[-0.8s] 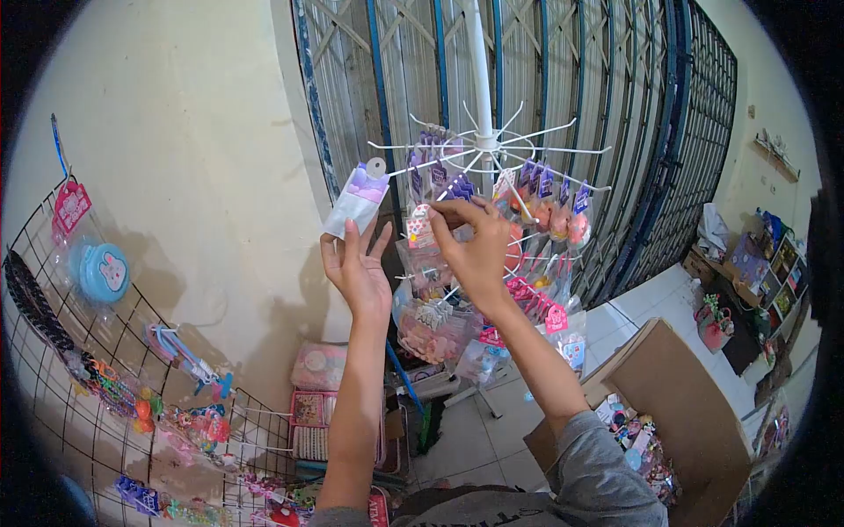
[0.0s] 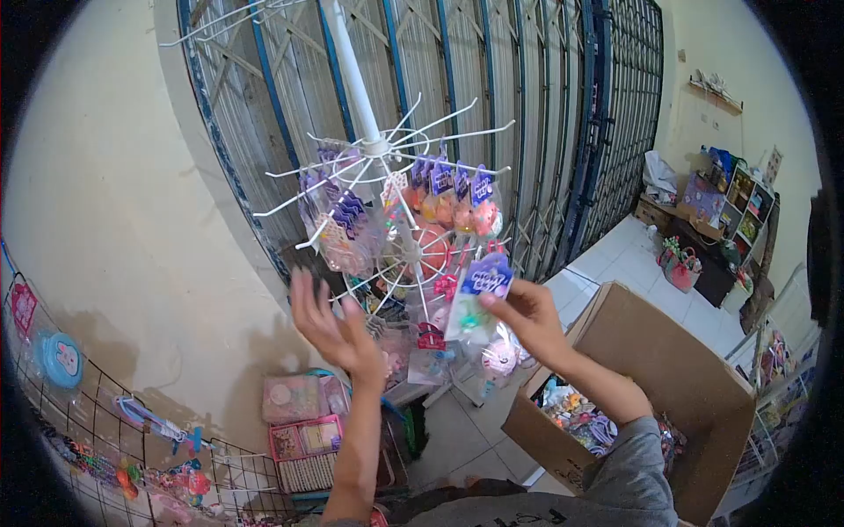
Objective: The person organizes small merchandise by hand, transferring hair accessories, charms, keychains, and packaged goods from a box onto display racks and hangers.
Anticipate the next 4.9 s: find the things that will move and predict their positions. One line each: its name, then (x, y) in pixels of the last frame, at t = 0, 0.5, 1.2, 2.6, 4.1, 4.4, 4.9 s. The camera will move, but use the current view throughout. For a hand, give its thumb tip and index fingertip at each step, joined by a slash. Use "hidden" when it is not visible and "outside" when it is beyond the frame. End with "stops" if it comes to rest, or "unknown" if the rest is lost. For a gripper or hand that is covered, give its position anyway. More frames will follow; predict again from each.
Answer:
purple-topped packet with green charm: (479, 300) (483, 274) (520, 284) (518, 303) (455, 265) stops
white rotating display rack: (394, 195) (387, 186) (385, 181) (389, 194) stops
clear packet with polka-dot header: (343, 250) (375, 240) (448, 209) hidden hidden hidden hidden
left hand: (345, 298)/(302, 282) (363, 270)/(345, 243) (264, 280)/(242, 257) (454, 330)/(415, 253) (350, 265)/(333, 229) (350, 266)/(341, 230) (348, 268)/(345, 233)
right hand: (484, 297)/(474, 300) (495, 261)/(479, 266) (530, 276)/(515, 277) (524, 294)/(514, 296) (452, 242)/(446, 263) (459, 234)/(450, 246) (463, 235)/(453, 255)

